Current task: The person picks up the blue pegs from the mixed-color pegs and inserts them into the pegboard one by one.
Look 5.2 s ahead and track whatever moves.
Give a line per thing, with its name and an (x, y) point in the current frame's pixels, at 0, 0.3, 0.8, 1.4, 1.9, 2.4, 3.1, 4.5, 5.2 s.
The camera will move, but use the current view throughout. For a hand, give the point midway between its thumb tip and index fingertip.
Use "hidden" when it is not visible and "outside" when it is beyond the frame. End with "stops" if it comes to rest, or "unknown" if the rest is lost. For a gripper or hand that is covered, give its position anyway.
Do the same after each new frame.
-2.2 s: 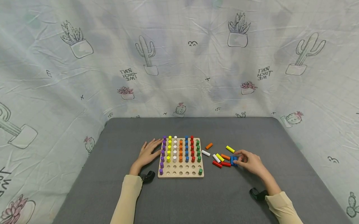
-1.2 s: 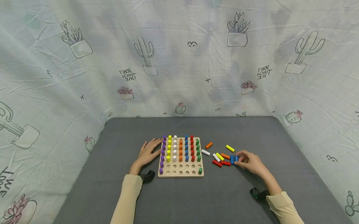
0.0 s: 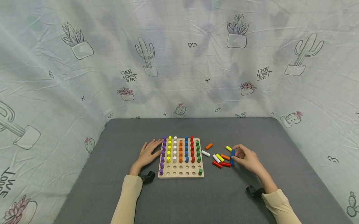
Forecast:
blue peg: (233, 153) (230, 151) (223, 149) (214, 147) (209, 147) (204, 147) (194, 150) (187, 162) (187, 163)
right hand: (231, 155) (228, 153) (221, 150) (212, 149) (207, 149) (201, 148) (191, 152) (184, 164) (184, 166)

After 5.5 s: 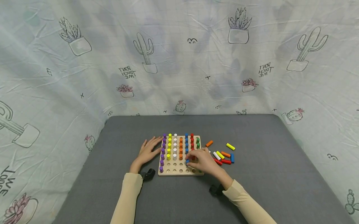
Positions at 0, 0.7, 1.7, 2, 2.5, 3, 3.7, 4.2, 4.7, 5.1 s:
right hand: (184, 164) (187, 161) (200, 156) (206, 154) (214, 153) (222, 154) (230, 156) stops

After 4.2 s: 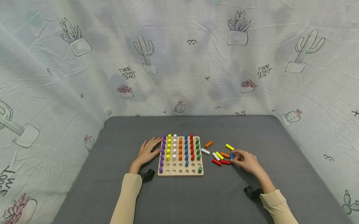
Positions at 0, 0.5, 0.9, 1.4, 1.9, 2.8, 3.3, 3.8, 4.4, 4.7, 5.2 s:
blue peg: (232, 158) (232, 158) (232, 157) (233, 156) (229, 152) (215, 149) (209, 149) (203, 150) (195, 154) (193, 158) (189, 163)
right hand: (230, 158) (230, 158) (230, 158) (231, 156) (228, 154) (213, 151) (206, 151) (200, 152) (192, 157) (190, 161) (186, 166)

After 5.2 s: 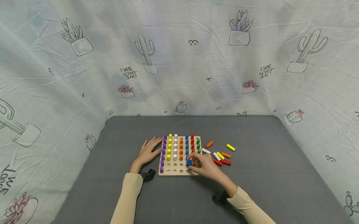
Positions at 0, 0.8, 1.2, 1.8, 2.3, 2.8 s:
right hand: (187, 166) (185, 169) (185, 170) stops

